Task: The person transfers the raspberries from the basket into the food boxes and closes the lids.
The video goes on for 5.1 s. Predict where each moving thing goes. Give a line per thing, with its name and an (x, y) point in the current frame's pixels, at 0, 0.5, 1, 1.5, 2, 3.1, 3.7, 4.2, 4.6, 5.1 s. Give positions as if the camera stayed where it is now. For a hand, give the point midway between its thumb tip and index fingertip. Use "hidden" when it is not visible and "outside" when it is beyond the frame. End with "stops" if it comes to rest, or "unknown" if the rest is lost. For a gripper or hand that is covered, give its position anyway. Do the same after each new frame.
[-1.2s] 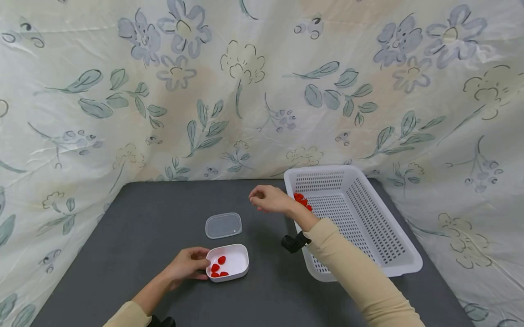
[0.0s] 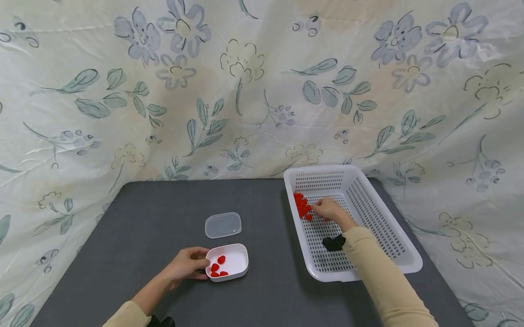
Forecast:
red raspberry: (309, 217) (309, 217) (306, 218) (303, 224) (302, 225) (301, 199) (279, 201) (253, 217) (236, 230) (225, 250)
right hand: (316, 210) (314, 216) (310, 219) (306, 223) (302, 224) (301, 197) (279, 200) (252, 216) (234, 232) (224, 253)

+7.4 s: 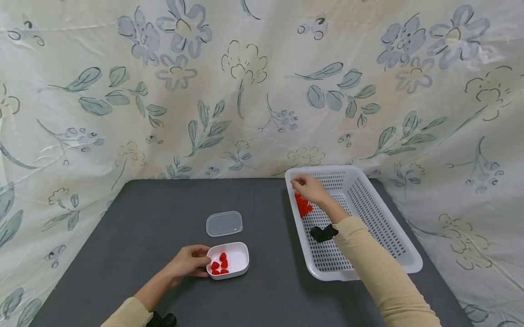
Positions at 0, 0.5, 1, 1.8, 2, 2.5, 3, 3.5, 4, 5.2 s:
red raspberry: hidden hidden (308, 211) (303, 213) (302, 214) (301, 215) (303, 207) (303, 196) (290, 191) (241, 228)
right hand: (294, 183) (308, 200) (313, 218) (306, 214) (305, 213) (302, 211) (304, 204) (304, 194) (289, 189) (239, 227)

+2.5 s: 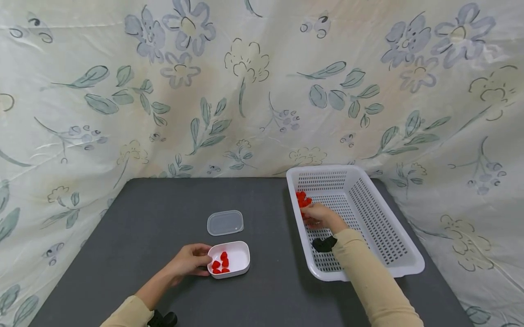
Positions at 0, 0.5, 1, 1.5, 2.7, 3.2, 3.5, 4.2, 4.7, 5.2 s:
red raspberry: (303, 215) (305, 207) (304, 196) (292, 191) (243, 228) (228, 244) (225, 253) (227, 259) (242, 267) (242, 267)
right hand: (303, 211) (306, 204) (305, 193) (291, 188) (241, 226) (227, 245) (224, 252) (226, 262) (227, 245) (238, 209)

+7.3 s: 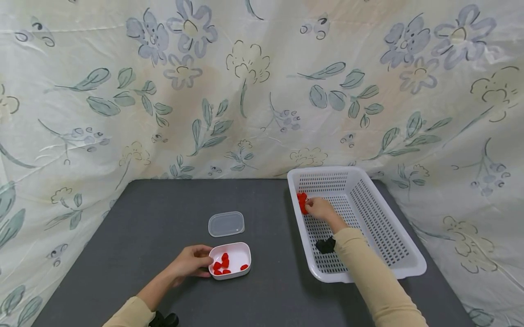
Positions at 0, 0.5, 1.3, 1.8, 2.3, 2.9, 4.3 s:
red raspberry: (308, 209) (306, 209) (304, 211) (304, 208) (300, 194) (277, 200) (233, 249)
right hand: (310, 207) (312, 211) (304, 209) (304, 205) (298, 194) (275, 199) (231, 249)

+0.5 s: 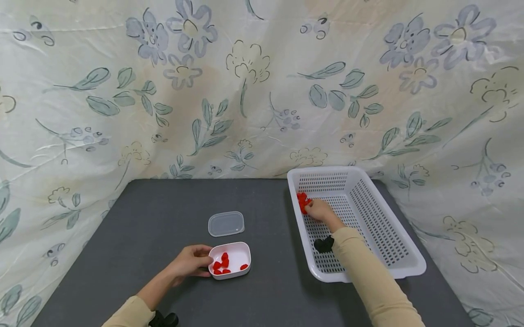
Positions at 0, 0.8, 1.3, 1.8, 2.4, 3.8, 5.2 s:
red raspberry: (306, 209) (304, 211) (304, 208) (299, 194) (277, 200) (233, 249) (234, 271)
right hand: (312, 211) (304, 209) (304, 205) (298, 194) (275, 198) (231, 249) (231, 253)

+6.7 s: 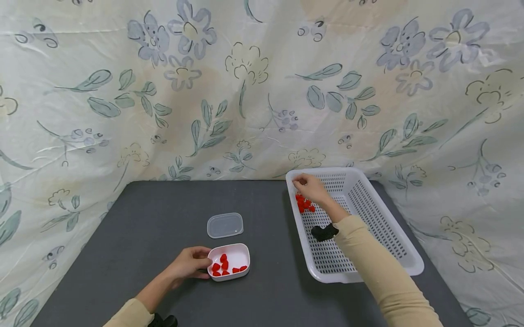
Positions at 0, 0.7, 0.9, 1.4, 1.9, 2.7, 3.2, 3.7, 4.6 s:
red raspberry: (312, 209) (312, 209) (312, 209) (312, 206) (305, 212) (304, 213) (304, 212) (305, 203) (292, 191)
right hand: (295, 183) (315, 194) (316, 198) (314, 205) (309, 213) (306, 212) (303, 210) (306, 202) (291, 188)

